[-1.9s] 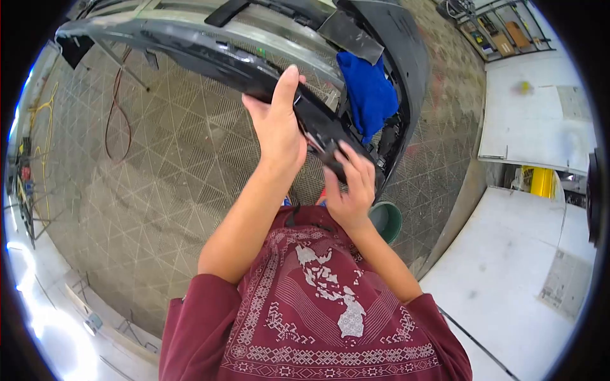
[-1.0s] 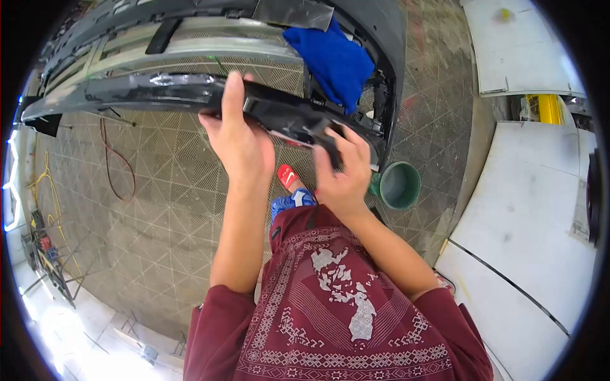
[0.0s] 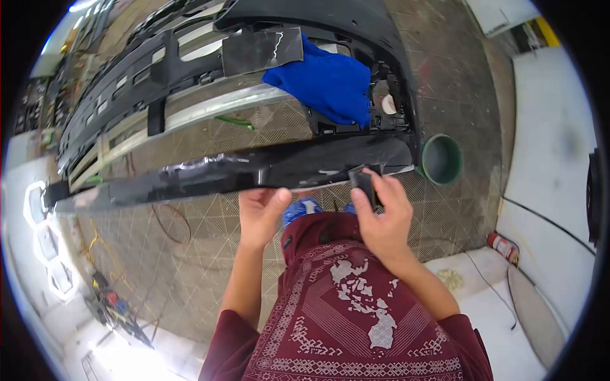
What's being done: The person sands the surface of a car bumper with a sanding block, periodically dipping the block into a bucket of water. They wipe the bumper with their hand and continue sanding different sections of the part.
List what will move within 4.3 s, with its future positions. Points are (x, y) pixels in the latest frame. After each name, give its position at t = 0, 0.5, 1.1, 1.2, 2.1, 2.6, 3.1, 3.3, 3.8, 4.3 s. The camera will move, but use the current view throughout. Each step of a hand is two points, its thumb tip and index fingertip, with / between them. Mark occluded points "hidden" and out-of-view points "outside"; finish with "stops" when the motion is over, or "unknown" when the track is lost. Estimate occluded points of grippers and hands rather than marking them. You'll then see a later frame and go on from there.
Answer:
dark sanding block: (363, 185) (352, 181) (374, 187) (351, 193) (364, 190) (319, 186) (374, 183) (378, 181) (406, 178) (419, 169)
left hand: (282, 184)/(282, 171) (300, 201)/(305, 179) (295, 203)/(306, 177) (293, 206)/(303, 179) (269, 185)/(273, 165) (279, 191)/(289, 178) (281, 189)/(289, 175) (276, 187)/(290, 171) (246, 184)/(283, 163) (251, 185)/(283, 167)
right hand: (357, 191)/(367, 170) (339, 181)/(352, 168) (358, 188)/(368, 179) (344, 190)/(354, 178) (340, 191)/(353, 175) (320, 189)/(332, 175) (362, 181)/(376, 172) (377, 181)/(389, 172) (401, 180)/(412, 173) (413, 170)/(420, 166)

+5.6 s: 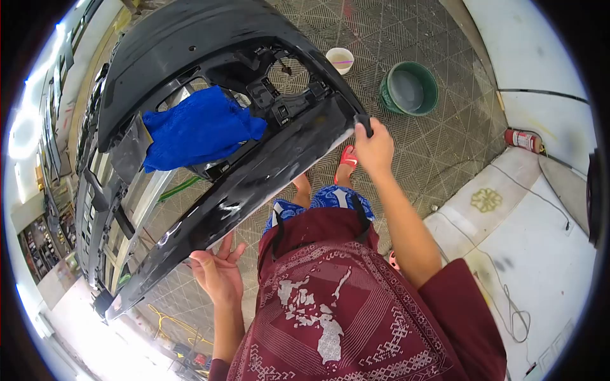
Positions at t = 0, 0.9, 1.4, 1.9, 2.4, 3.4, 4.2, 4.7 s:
dark sanding block: (363, 125) (361, 138) (349, 139) (361, 128) (311, 167) (365, 122) (332, 153) (295, 188)
right hand: (355, 126)/(361, 124) (356, 136)/(361, 128) (349, 134)/(356, 125) (351, 130)/(356, 121) (316, 171)/(320, 155) (358, 124)/(362, 116) (327, 157)/(331, 141) (302, 182)/(301, 164)

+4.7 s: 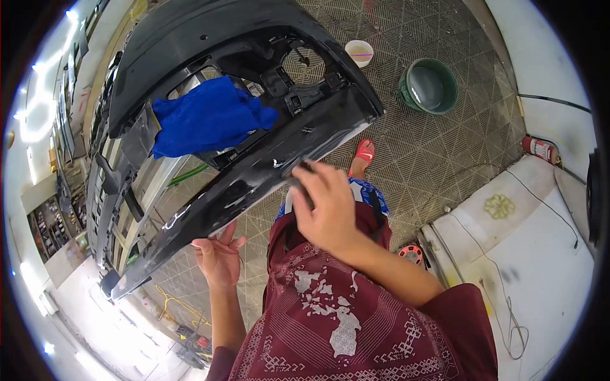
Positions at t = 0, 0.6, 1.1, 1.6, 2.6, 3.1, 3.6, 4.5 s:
dark sanding block: (301, 181) (307, 173) (221, 226) (322, 155) (443, 153) (445, 156) (453, 150) (399, 138)
left hand: (191, 239)/(201, 208) (206, 240)/(219, 201) (218, 229)/(236, 205) (203, 232)/(213, 205) (397, 148)/(385, 122) (352, 123)/(357, 147) (376, 112)/(374, 133) (334, 160)/(325, 152)
right hand: (309, 175)/(309, 157) (290, 178)/(296, 162) (225, 227)/(224, 209) (319, 155)/(325, 139) (440, 151)/(440, 146) (441, 153)/(441, 150) (451, 146)/(450, 142) (397, 139)/(398, 129)

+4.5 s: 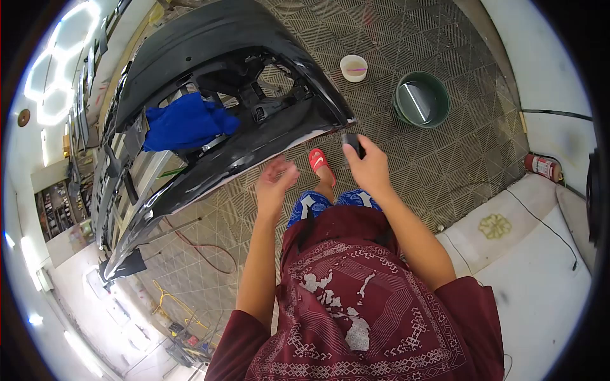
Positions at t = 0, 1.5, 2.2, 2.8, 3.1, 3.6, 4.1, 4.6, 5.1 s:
dark sanding block: (352, 143) (327, 128) (322, 132) (370, 139) (381, 157) (392, 161) (388, 163) (373, 167) (380, 170)
left hand: (286, 162)/(284, 156) (307, 167)/(310, 142) (310, 161)/(314, 141) (306, 134)/(308, 133) (330, 127)/(323, 126) (315, 123)/(319, 136) (333, 127)/(325, 137) (278, 148)/(283, 152) (185, 203)/(206, 202)
right hand: (347, 144)/(353, 135) (319, 130)/(326, 131) (315, 127)/(323, 128) (363, 135)/(375, 130) (376, 154)/(384, 147) (389, 159)/(395, 150) (383, 164)/(388, 154) (369, 167)/(373, 156) (373, 170)/(377, 158)

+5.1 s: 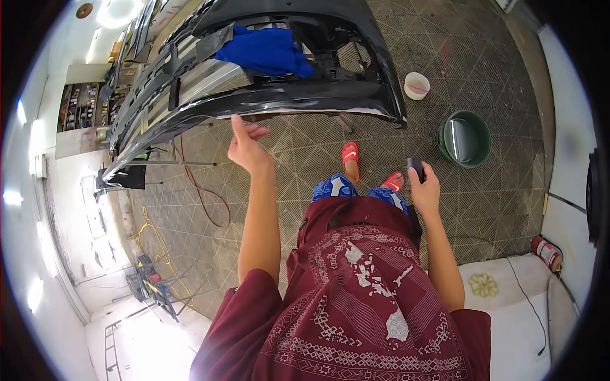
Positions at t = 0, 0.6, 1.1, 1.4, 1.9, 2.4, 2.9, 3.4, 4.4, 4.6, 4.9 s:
dark sanding block: (416, 170) (409, 172) (427, 217) (416, 247) (404, 269) (416, 256) (453, 237) (459, 243) hidden hidden hidden
left hand: (234, 114)/(253, 124) (295, 104)/(304, 129) (223, 112)/(237, 134) (181, 124)/(202, 138) (238, 117)/(252, 140) (201, 116)/(221, 133) (293, 108)/(302, 135) (264, 107)/(282, 119) (259, 119)/(264, 133) (253, 116)/(264, 132) (282, 111)/(292, 128)
right hand: (411, 166)/(417, 159) (404, 170)/(411, 163) (420, 213)/(428, 210) (407, 243)/(414, 242) (397, 265)/(406, 265) (409, 254)/(419, 251) (452, 231)/(456, 225) (458, 238)/(461, 234) (466, 238)/(472, 232) (459, 243)/(466, 238) (454, 240)/(462, 235)

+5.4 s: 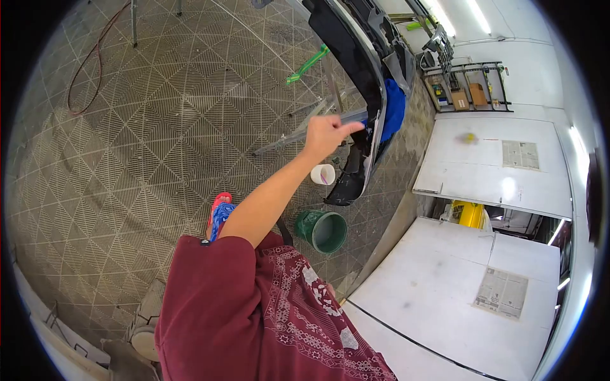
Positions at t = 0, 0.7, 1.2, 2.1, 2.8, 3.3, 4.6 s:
dark sanding block: hidden hidden (339, 245) (328, 182) (326, 172) (356, 149) (379, 121)
small brownish sandpaper piece: hidden hidden hidden hidden (344, 105) (380, 38) (361, 47)
left hand: (361, 129)/(338, 134) (373, 126)/(357, 118) (373, 125)/(361, 115) (315, 149)/(328, 168) (343, 120)/(349, 100) (390, 54)/(402, 44) (363, 62)/(385, 53)
right hand: (315, 282)/(320, 281) (312, 271)/(316, 269) (346, 241)/(341, 234) (339, 175)/(344, 173) (326, 163)/(337, 166) (364, 136)/(362, 139) (380, 115)/(393, 116)

